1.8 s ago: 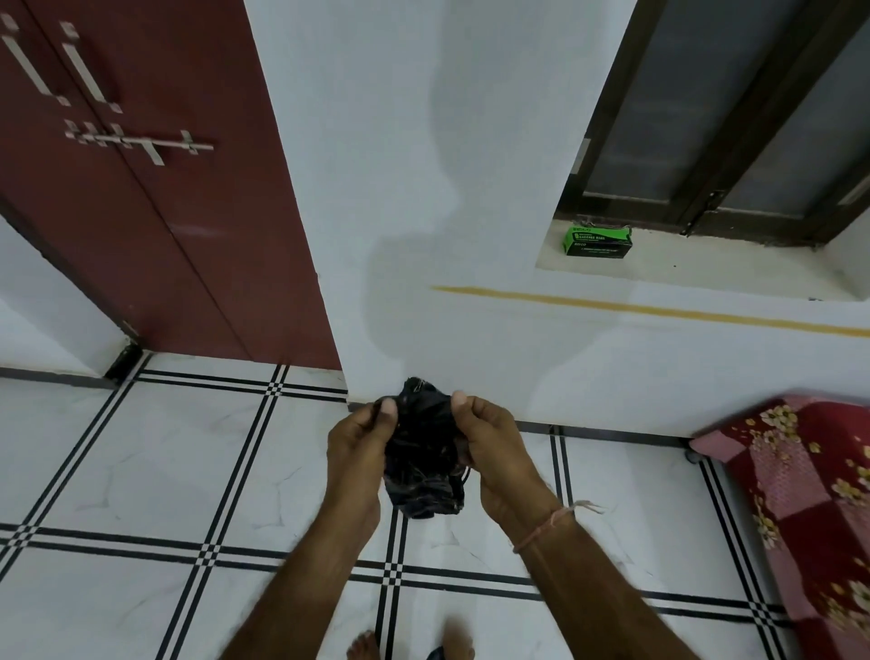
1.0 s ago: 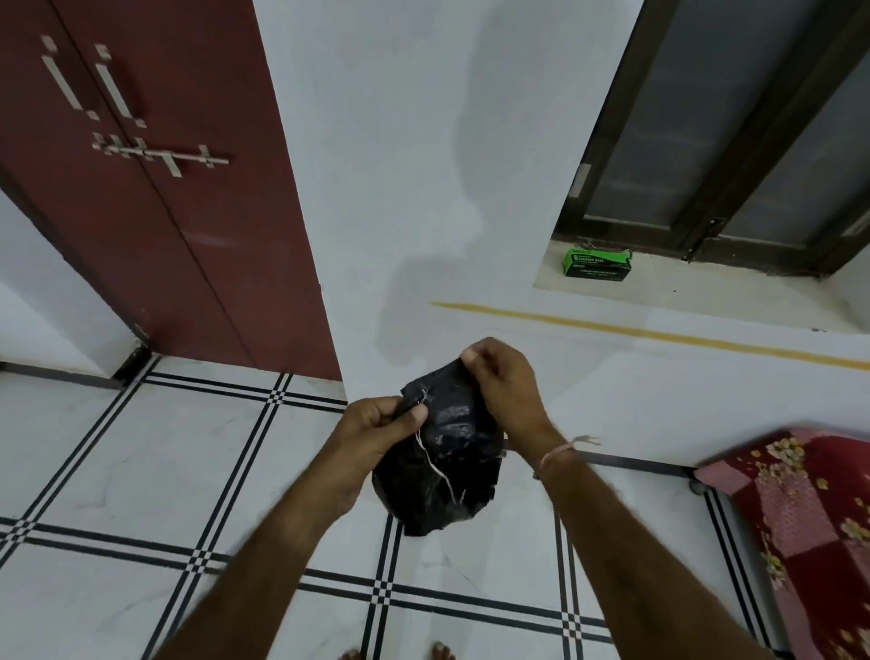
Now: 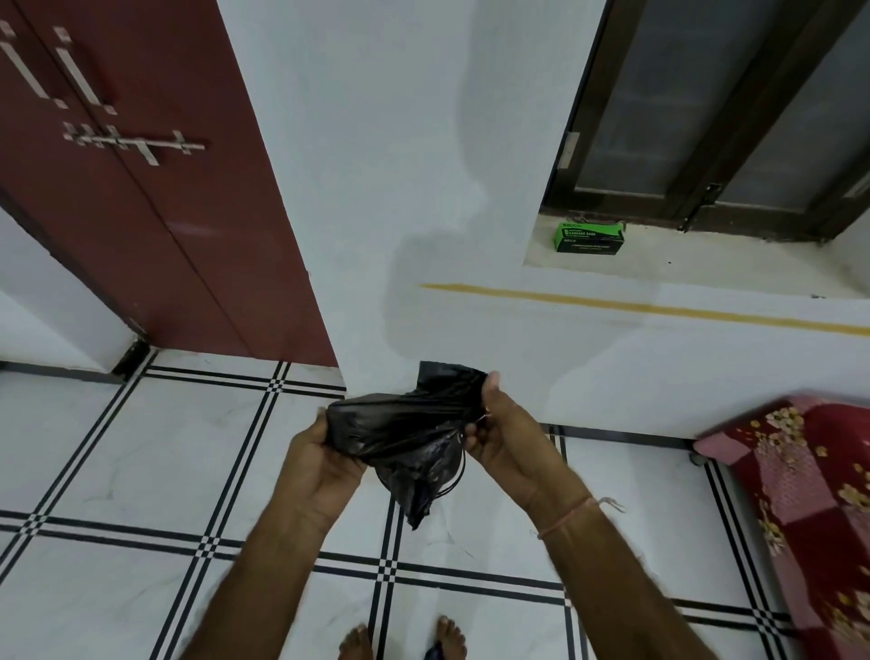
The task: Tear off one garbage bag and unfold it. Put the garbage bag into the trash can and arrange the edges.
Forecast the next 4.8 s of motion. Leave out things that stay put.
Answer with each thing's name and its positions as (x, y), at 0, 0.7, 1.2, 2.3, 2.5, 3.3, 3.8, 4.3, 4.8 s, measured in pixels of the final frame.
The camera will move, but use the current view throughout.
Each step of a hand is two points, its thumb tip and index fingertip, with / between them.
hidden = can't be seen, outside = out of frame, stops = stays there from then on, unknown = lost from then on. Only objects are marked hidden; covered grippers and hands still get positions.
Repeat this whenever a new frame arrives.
black plastic garbage bag: (411, 431) (378, 430) (395, 381) (350, 457) (340, 454) (417, 428) (415, 442) stops
left hand: (334, 406)/(365, 400) (302, 393)/(335, 391) (337, 315)/(360, 320) (264, 434)/(294, 429) (251, 424)/(279, 419) (374, 420)/(389, 420) (390, 438)/(399, 436) (364, 427)/(381, 428) (386, 426)/(399, 430)
right hand: (481, 376)/(464, 393) (458, 415)/(459, 431) (445, 320)/(452, 321) (427, 453)/(441, 418) (417, 449)/(420, 424) (445, 433)/(457, 402) (429, 440)/(442, 423) (459, 453)/(457, 441) (439, 438)/(456, 421)

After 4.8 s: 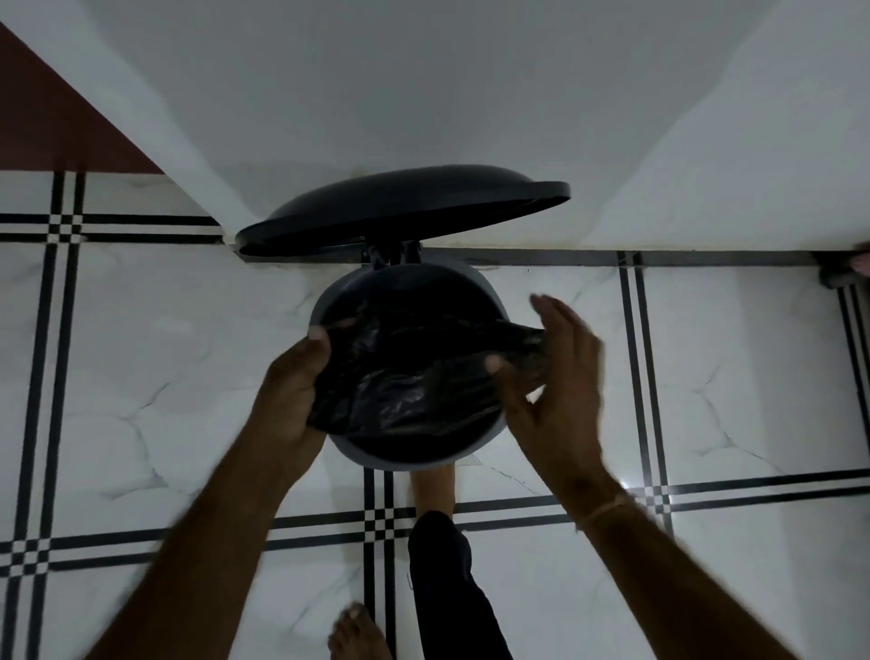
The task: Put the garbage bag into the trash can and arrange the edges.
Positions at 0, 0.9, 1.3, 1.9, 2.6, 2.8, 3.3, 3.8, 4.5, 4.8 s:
black plastic garbage bag: (415, 377) (425, 386) (418, 370) (411, 312) (406, 340) (409, 348) (415, 359) stops
left hand: (323, 331)/(363, 331) (280, 335)/(304, 329) (271, 330)/(297, 315) (309, 284)/(320, 268) (300, 357)/(318, 357) (303, 389)/(316, 387) (311, 420)/(336, 424) (344, 450)/(358, 450) (302, 395)/(328, 400) (314, 398)/(331, 396)
right hand: (491, 357)/(533, 299) (499, 301)/(486, 311) (498, 321)/(476, 304) (473, 261)/(457, 258) (527, 344)/(508, 344) (527, 362)/(512, 362) (529, 386)/(502, 403) (504, 437)/(477, 437) (543, 374)/(498, 368) (524, 370)/(500, 368)

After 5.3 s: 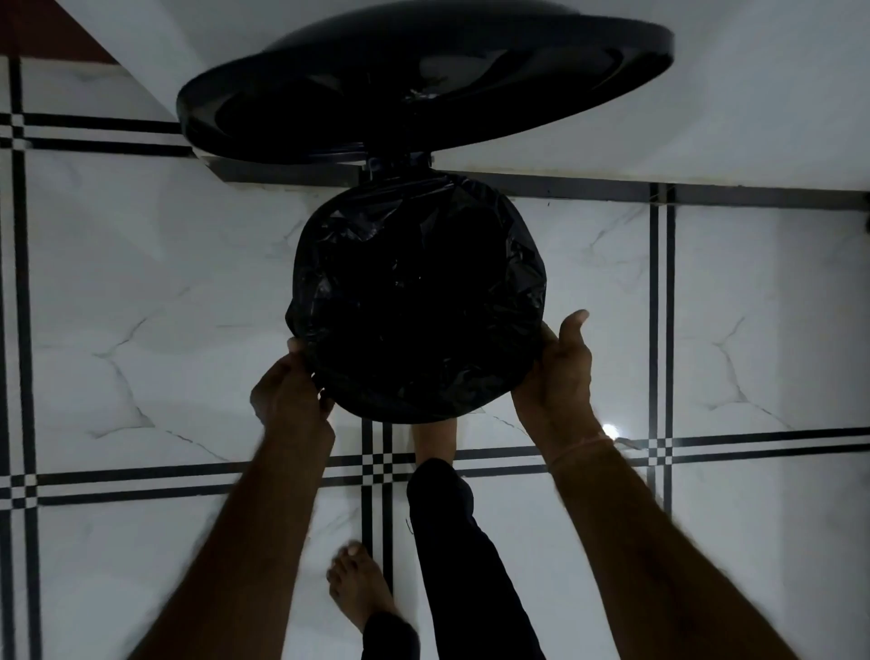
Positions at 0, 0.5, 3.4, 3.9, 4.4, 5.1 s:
left hand: (307, 336)/(321, 344) (323, 360)/(343, 361) unknown

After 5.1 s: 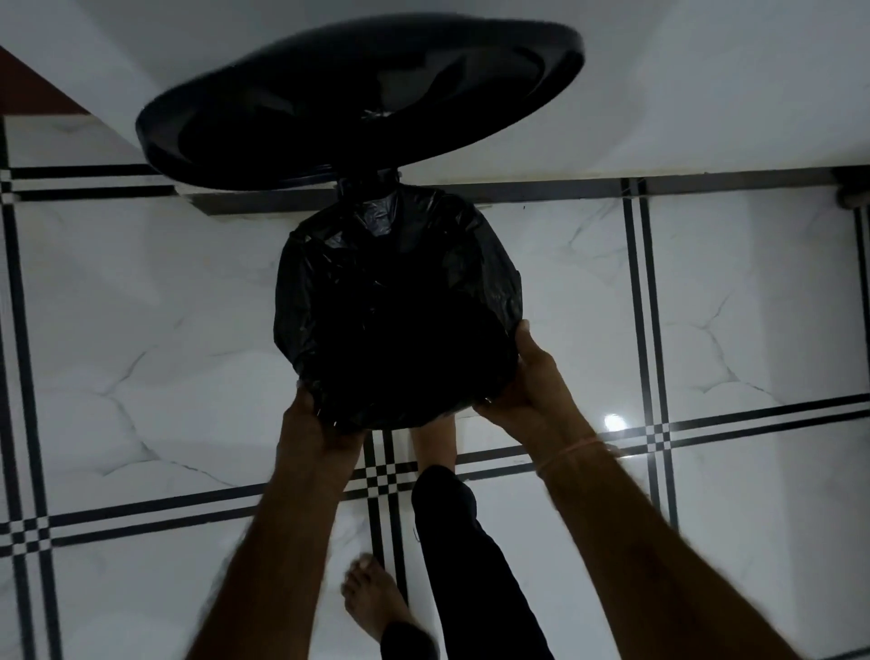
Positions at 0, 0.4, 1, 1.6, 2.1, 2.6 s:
round black trash can lid: (362, 101) (362, 101) (362, 101) (362, 101) (354, 132) (389, 305)
left hand: (310, 377)/(332, 363) (283, 345)/(298, 347) (280, 246)/(301, 266) (288, 219)/(305, 236) (51, 139)/(173, 164) (370, 381)/(274, 340)
right hand: (518, 325)/(484, 332) (519, 286)/(501, 315) (464, 191)/(457, 221) (443, 182)/(448, 202) (561, 29)/(515, 90) (465, 332)/(496, 275)

